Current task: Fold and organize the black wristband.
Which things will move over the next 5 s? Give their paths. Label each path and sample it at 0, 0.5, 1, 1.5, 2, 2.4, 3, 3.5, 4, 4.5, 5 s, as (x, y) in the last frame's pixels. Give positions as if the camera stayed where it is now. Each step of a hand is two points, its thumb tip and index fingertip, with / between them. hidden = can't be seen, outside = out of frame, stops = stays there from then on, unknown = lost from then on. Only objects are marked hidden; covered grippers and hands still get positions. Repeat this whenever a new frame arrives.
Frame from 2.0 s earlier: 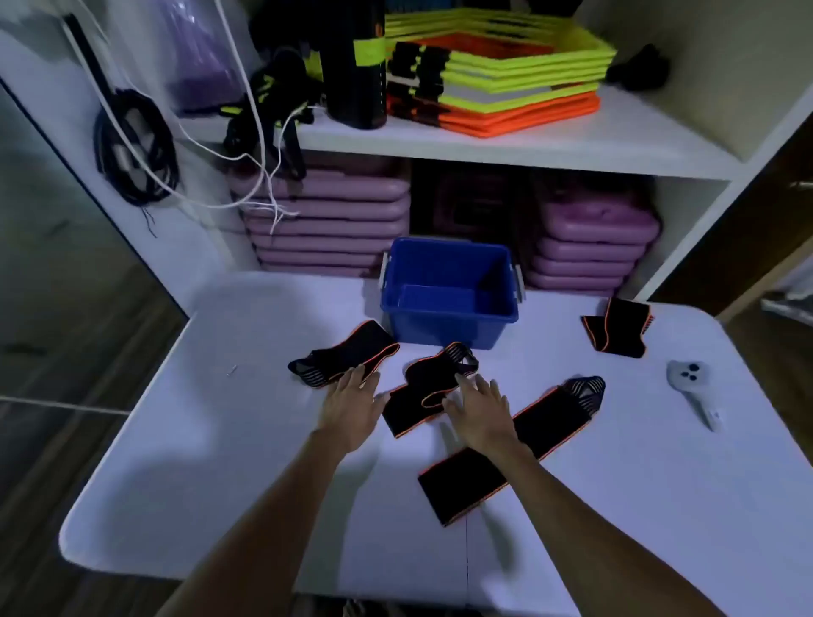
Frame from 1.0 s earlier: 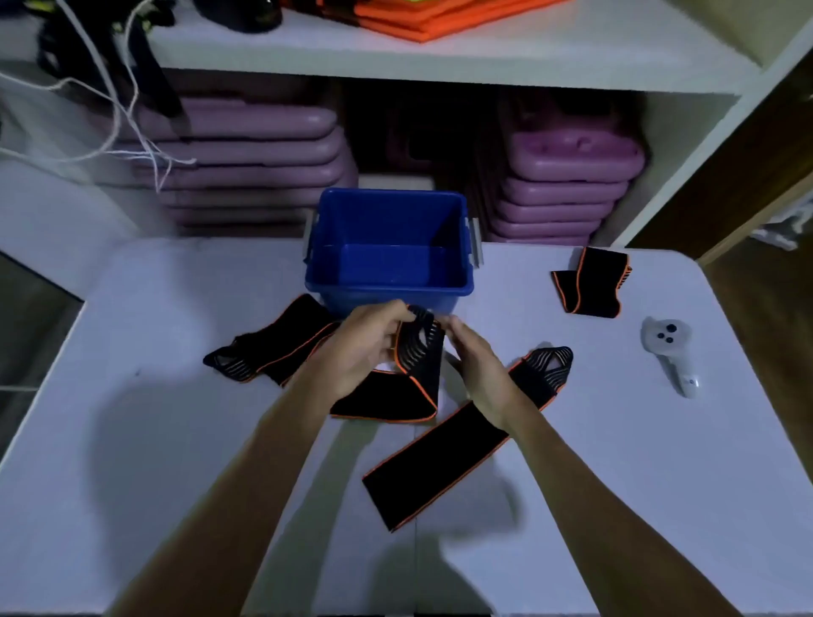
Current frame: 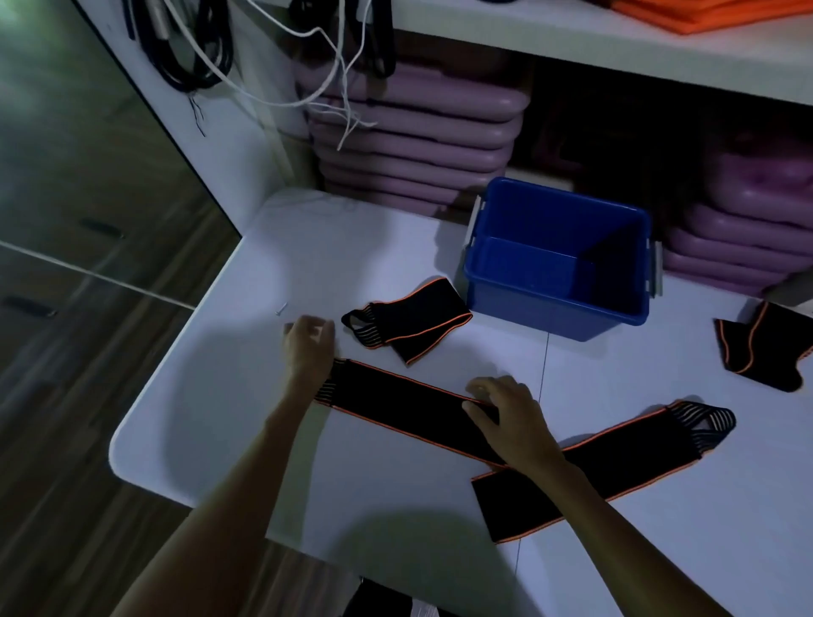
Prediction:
black wristband with orange trim: (406, 407) (431, 431) (431, 431) (431, 431) (431, 431) (413, 422) (418, 422) (412, 407) (412, 376) (406, 393) (426, 397)
black wristband with orange trim: (413, 319) (431, 320) (426, 306) (407, 402) (408, 404) (401, 401) (402, 400) (400, 384) (406, 365) (406, 369) (407, 371)
left hand: (330, 323)/(324, 327) (403, 310)/(396, 300) (404, 262)/(417, 219) (296, 362)/(300, 356) (314, 367)/(295, 368) (313, 367)/(301, 365) (297, 365)/(302, 362) (292, 321)/(305, 315) (322, 274)/(337, 267) (401, 392)/(407, 383) (458, 480)/(446, 456)
right hand: (465, 403)/(468, 391) (478, 365)/(479, 340) (450, 333)/(432, 328) (462, 395)/(465, 400) (475, 402)/(463, 391) (472, 402)/(460, 394) (456, 459)/(467, 401) (471, 464)/(469, 414) (446, 469)/(452, 413) (446, 485)/(453, 426) (482, 471)/(460, 440)

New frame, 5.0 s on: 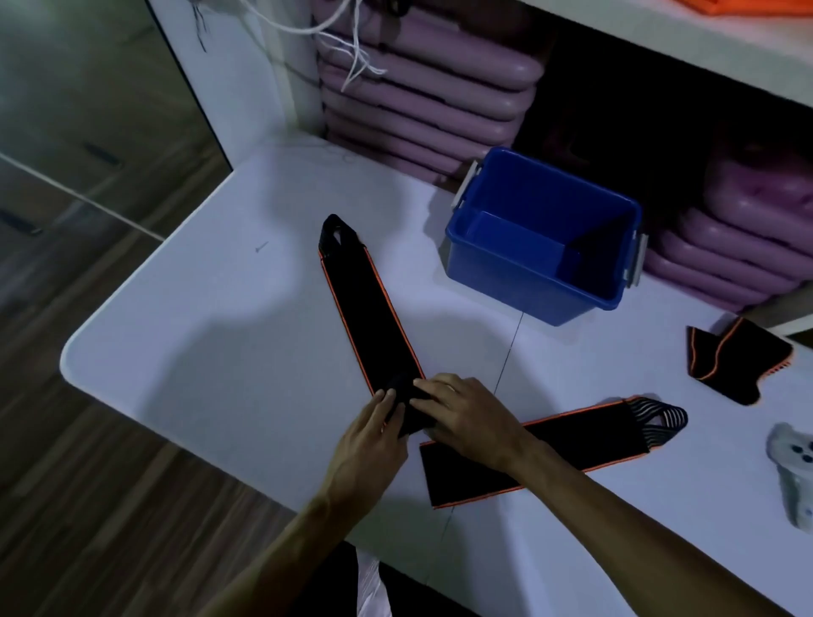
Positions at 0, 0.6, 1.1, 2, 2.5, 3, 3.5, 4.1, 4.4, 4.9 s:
black wristband with orange trim: (375, 324) (392, 320) (399, 300) (384, 291) (377, 291) (388, 291) (402, 278) (402, 286) (399, 281) (388, 287)
black wristband with orange trim: (375, 324) (373, 321) (375, 315) (370, 308) (368, 309) (383, 306) (393, 298) (391, 311) (389, 308) (380, 313)
left hand: (406, 435)/(398, 411) (383, 370)/(381, 366) (391, 357)/(382, 352) (376, 356)/(369, 338) (393, 390)/(379, 359) (381, 392)/(381, 358) (373, 314)/(370, 305) (363, 377)/(381, 321) (378, 336)/(379, 321) (369, 316)/(357, 332)
right hand: (432, 431)/(415, 398) (407, 366)/(402, 357) (401, 352)/(397, 343) (405, 350)/(402, 346) (407, 376)/(400, 349) (405, 385)/(396, 349) (404, 323)/(404, 309) (403, 368)/(403, 330) (409, 334)/(402, 314) (396, 301)/(403, 279)

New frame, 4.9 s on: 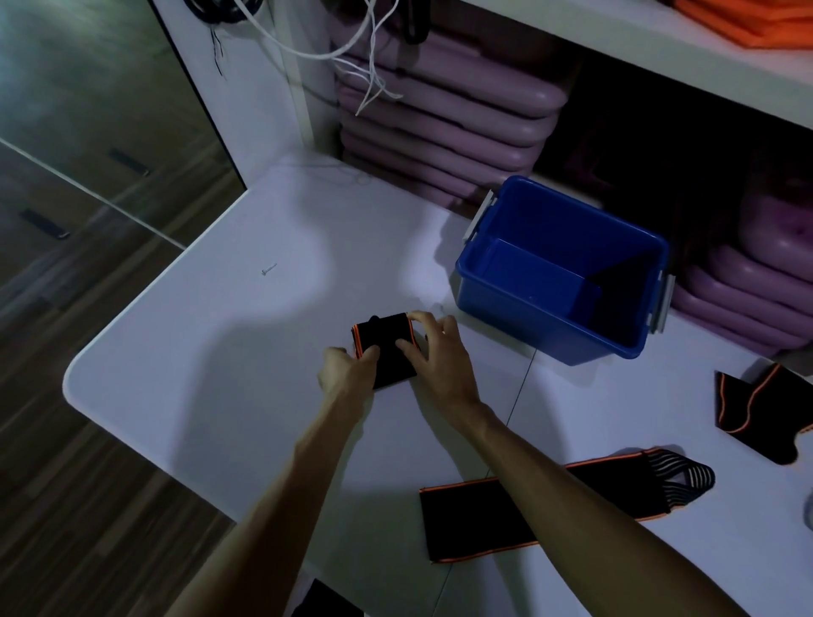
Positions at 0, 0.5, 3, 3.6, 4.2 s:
black wristband with orange trim: (385, 347) (405, 347) (456, 367) (468, 350) (467, 347)
black wristband with orange trim: (385, 347) (405, 347) (456, 367) (468, 350) (467, 347)
left hand: (374, 349)/(360, 365) (407, 348)/(383, 347) (435, 384)/(449, 378) (451, 327)/(445, 341) (465, 330)/(453, 323)
right hand: (401, 336)/(410, 312) (428, 343)/(424, 322) (469, 368)/(473, 332) (464, 396)/(461, 376) (490, 355)/(496, 339)

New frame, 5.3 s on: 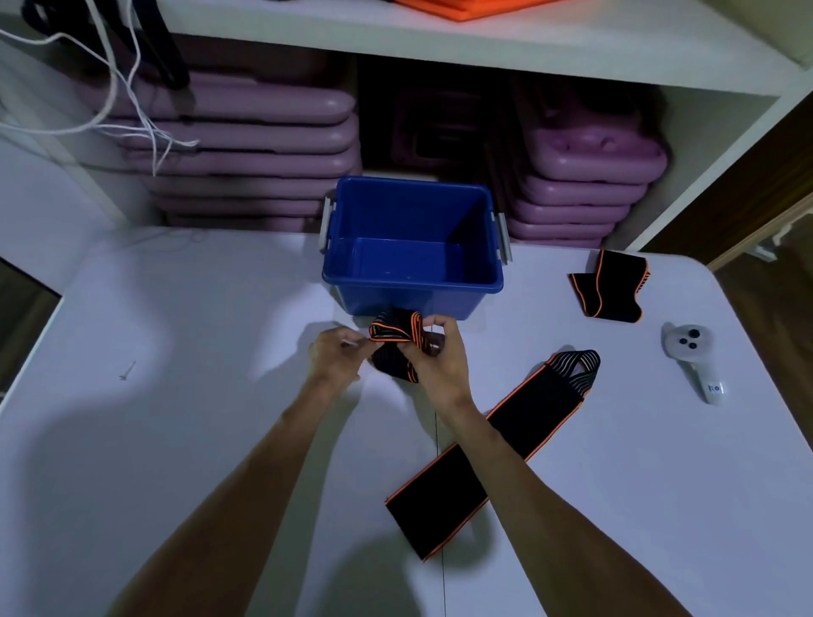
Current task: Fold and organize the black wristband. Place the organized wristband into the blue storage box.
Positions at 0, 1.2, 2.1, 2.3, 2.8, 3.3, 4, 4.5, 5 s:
black wristband with orange trim: (398, 341) (366, 344) stops
black wristband with orange trim: (398, 341) (366, 344) stops
black wristband with orange trim: (499, 445) (499, 445) (504, 451) (517, 454) (424, 390) (351, 447) (332, 461) stops
black wristband with orange trim: (611, 286) (611, 286) (611, 286) (611, 286) (611, 286) (611, 286) (623, 285) (609, 308) (560, 317)
left hand: (383, 337)/(365, 347) (356, 341)/(338, 312) (559, 396)/(542, 359) (586, 393)/(566, 379) (362, 313)/(363, 304) (247, 408)/(201, 396) (624, 294)/(612, 290) (633, 254)/(616, 289) (543, 209)/(552, 215)
right hand: (405, 344)/(421, 326) (381, 365)/(380, 331) (579, 435)/(590, 420) (568, 431)/(587, 413) (450, 417)/(448, 418) (430, 432)/(440, 422) (649, 328)/(657, 323) (640, 321)/(635, 323) (599, 355)/(629, 374)

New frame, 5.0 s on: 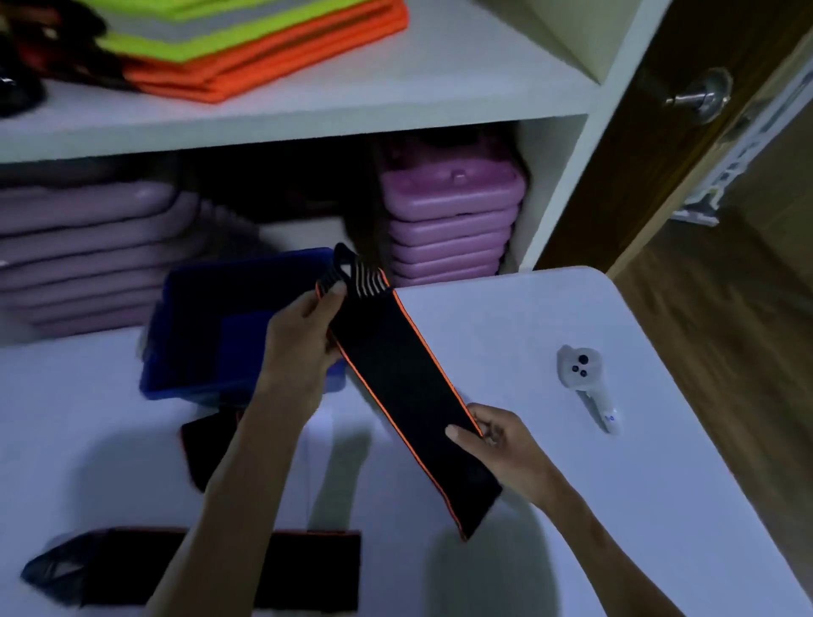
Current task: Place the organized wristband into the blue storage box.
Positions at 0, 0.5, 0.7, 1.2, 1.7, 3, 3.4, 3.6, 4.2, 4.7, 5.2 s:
black wristband with orange trim: (171, 569) (171, 569) (171, 569) (171, 569) (187, 589) (178, 569) (169, 595) (162, 608) (131, 600) (132, 591) (135, 581)
black wristband with orange trim: (406, 388) (180, 570) (186, 564) (201, 567) (195, 572) (189, 556) (178, 587) (172, 599) (144, 588) (145, 578) (147, 570)
left hand: (343, 288)/(354, 293) outside (15, 557)/(22, 554) (19, 595)/(33, 577) (34, 598)/(7, 615) (20, 512)/(15, 502) outside outside outside outside outside
right hand: (448, 427)/(475, 448) (220, 549)/(241, 538) (219, 547)/(240, 533) (276, 540)/(258, 541) outside/(246, 537) outside/(265, 595) outside unknown

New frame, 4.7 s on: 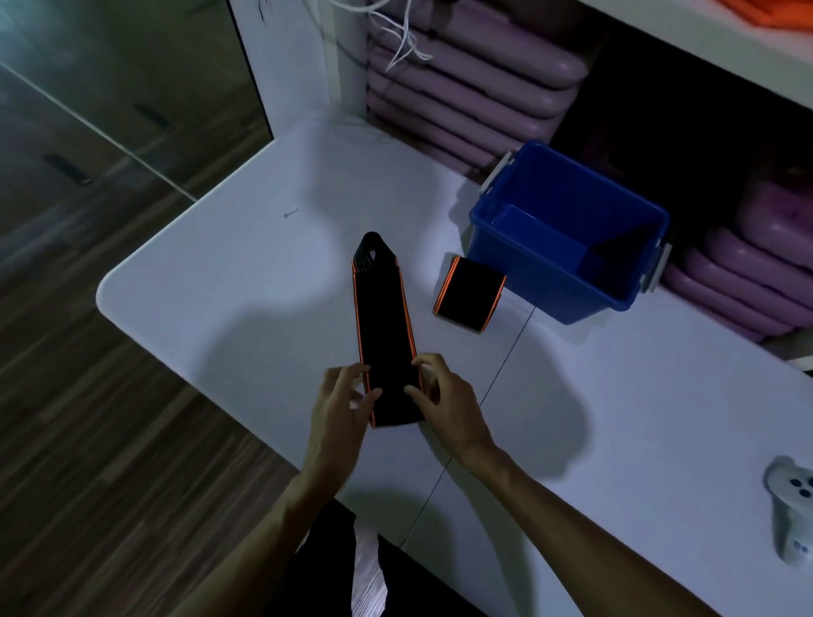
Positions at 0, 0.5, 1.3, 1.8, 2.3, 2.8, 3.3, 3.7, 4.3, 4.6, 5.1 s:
black wristband with orange trim: (385, 331) (384, 327) (390, 323) (394, 332) (391, 333) (387, 324) (380, 322) (415, 288) (566, 198) (568, 179) (524, 214)
black wristband with orange trim: (385, 331) (384, 327) (390, 323) (394, 332) (391, 334) (387, 325) (381, 324) (418, 290) (562, 205) (563, 186) (522, 219)
left hand: (377, 390)/(370, 367) (382, 414)/(380, 384) (383, 406)/(372, 364) (374, 333)/(366, 334) (382, 351)/(369, 324) (384, 338)/(368, 343) (388, 335)/(380, 337) (404, 322)/(406, 278) (528, 219)/(551, 156) (543, 185)/(549, 154) (499, 181)/(509, 156)
right hand: (406, 385)/(411, 365) (406, 410)/(407, 372) (409, 394)/(410, 358) (405, 336)/(410, 332) (399, 382)/(413, 341) (401, 321)/(406, 303) (403, 329)/(405, 311) (459, 307)/(444, 294) (581, 211)/(572, 206) (577, 186)/(578, 184) (538, 206)/(540, 218)

